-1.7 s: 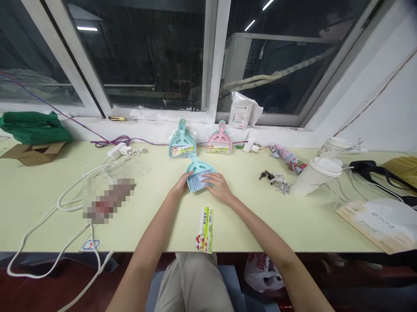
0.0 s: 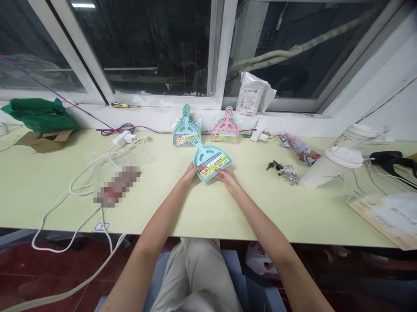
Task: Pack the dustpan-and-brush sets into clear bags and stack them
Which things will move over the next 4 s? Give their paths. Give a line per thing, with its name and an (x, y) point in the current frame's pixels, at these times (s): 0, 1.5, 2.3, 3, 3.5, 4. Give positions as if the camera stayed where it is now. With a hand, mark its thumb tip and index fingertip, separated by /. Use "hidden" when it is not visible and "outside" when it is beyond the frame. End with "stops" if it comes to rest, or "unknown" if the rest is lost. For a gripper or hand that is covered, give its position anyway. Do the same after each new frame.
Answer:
light blue dustpan and brush set: (210, 161) (219, 161) (212, 169) (205, 173) (211, 165) (215, 158)
yellow printed label card: (215, 167) (222, 164) (217, 170) (210, 175) (214, 170) (217, 165)
clear plastic bag: (124, 160) (167, 167) (171, 161) (176, 163) (186, 161) (199, 152)
left hand: (207, 166)/(206, 160) (178, 164)/(177, 166) (182, 167)/(182, 167) (186, 161)/(188, 162) (204, 162)/(203, 160) (204, 159)/(204, 156)
right hand: (214, 169)/(216, 168) (223, 168)/(225, 165) (218, 173)/(219, 170) (212, 175)/(213, 173) (214, 171)/(217, 167) (219, 167)/(224, 163)

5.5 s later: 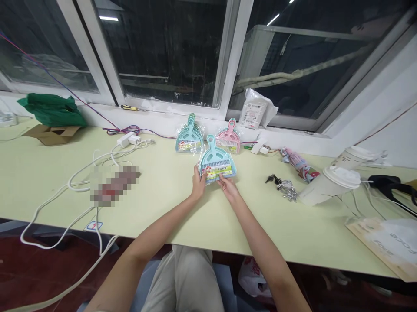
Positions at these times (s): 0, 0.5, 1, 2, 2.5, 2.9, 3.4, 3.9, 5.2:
light blue dustpan and brush set: (216, 162) (208, 168) (207, 168) (209, 167) (216, 165) (214, 168) (211, 171) (213, 174) (223, 167)
yellow printed label card: (218, 172) (211, 174) (208, 174) (212, 174) (217, 173) (215, 172) (211, 176) (214, 179) (224, 171)
clear plastic bag: (209, 158) (201, 163) (204, 163) (206, 165) (215, 164) (214, 167) (211, 171) (213, 174) (223, 167)
left hand: (209, 170)/(203, 162) (195, 162)/(209, 163) unknown
right hand: (221, 172)/(222, 172) (214, 178)/(215, 175) (212, 177)/(214, 175) (214, 177)/(217, 174) (219, 175)/(223, 173) (220, 176)/(221, 177) (226, 177)/(222, 174) (228, 174)/(226, 176) (231, 177)/(237, 167)

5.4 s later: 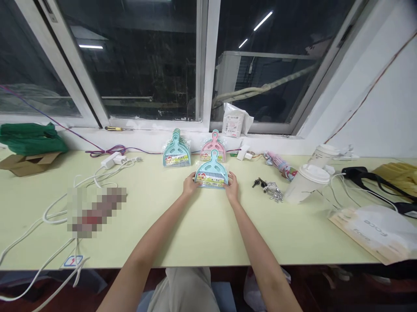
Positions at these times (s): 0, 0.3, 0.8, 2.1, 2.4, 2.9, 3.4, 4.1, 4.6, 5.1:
light blue dustpan and brush set: (212, 172) (213, 161) (213, 151) hidden (213, 152) stops
yellow printed label card: (211, 179) (212, 168) (212, 158) hidden (211, 159) stops
clear plastic bag: (212, 172) (213, 161) (213, 150) hidden (212, 150) stops
light blue dustpan: (177, 152) (177, 152) (177, 152) (175, 158) (175, 162) (143, 166) (145, 172) (196, 184) (197, 184) (202, 182)
small light blue brush: (177, 151) (177, 151) (177, 151) (175, 158) (175, 161) (141, 165) (143, 171) (194, 182) (195, 183) (200, 180)
yellow printed label card: (177, 159) (177, 159) (177, 159) (177, 166) (178, 169) (149, 169) (151, 173) (201, 187) (202, 185) (208, 181)
clear plastic bag: (177, 149) (177, 149) (177, 149) (174, 157) (174, 160) (142, 165) (144, 171) (191, 184) (190, 184) (155, 180)
left hand: (202, 183)/(199, 173) (201, 167)/(201, 162) unknown
right hand: (223, 182)/(229, 172) (223, 169)/(223, 164) (222, 156)/(226, 149) unknown

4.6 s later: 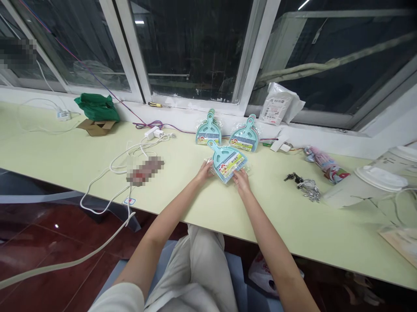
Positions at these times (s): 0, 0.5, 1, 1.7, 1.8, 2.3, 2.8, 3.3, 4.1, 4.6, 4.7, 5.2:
light blue dustpan: (228, 163) (232, 162) (230, 162) (222, 166) (224, 167) (222, 168) (220, 161) (202, 170) (235, 179) (234, 181) (232, 180) (220, 162)
small light blue brush: (227, 161) (231, 160) (229, 160) (221, 166) (224, 167) (222, 166) (223, 164) (250, 188) (235, 181) (235, 182) (233, 181) (220, 162)
yellow printed label card: (232, 166) (238, 162) (235, 165) (255, 167) (259, 168) (259, 168) (259, 168) (259, 168) (259, 168) (259, 168) (259, 168) (249, 166)
clear plastic bag: (223, 160) (193, 151) (163, 141) stops

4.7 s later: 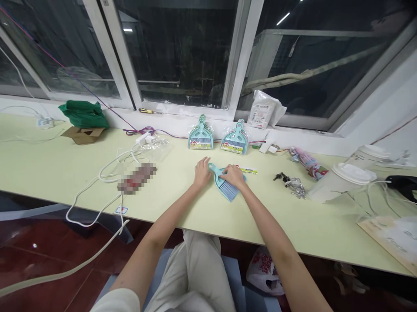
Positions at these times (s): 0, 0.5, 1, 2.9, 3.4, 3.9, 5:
light blue dustpan: (225, 183) (213, 165) (212, 167) (223, 167) (221, 168) stops
small light blue brush: (226, 184) (213, 165) (212, 167) (222, 166) (219, 166) stops
yellow printed label card: (247, 170) (240, 168) (237, 165) (228, 170) (224, 170) (224, 169) (224, 166)
clear plastic bag: (153, 147) (153, 147) (153, 147) (153, 147) (153, 147) (153, 147) (188, 158)
right hand: (221, 174)/(223, 174) (239, 173)/(241, 169) (237, 166)/(237, 165) (226, 171)/(230, 167) (225, 172)/(229, 168) (223, 171)/(228, 167) (225, 168)/(228, 165)

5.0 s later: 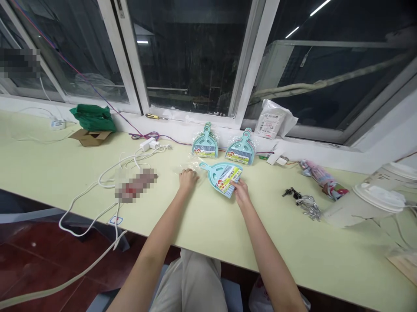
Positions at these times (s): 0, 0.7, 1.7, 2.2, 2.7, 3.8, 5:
light blue dustpan: (223, 177) (215, 180) (223, 172) (225, 171) (226, 169) (225, 167) (229, 166)
small light blue brush: (222, 175) (214, 178) (222, 170) (224, 169) (225, 167) (224, 165) (227, 163)
yellow printed label card: (228, 180) (221, 182) (226, 177) (228, 177) (230, 175) (228, 174) (232, 172)
clear plastic bag: (190, 167) (191, 165) (208, 162) (212, 161) (212, 162) (213, 161) (220, 160)
left hand: (195, 176)/(195, 175) (198, 171)/(201, 170) (213, 177)/(207, 163) (216, 174)/(216, 170) (220, 176)/(217, 169) (217, 173)/(221, 173) (226, 178)/(226, 173)

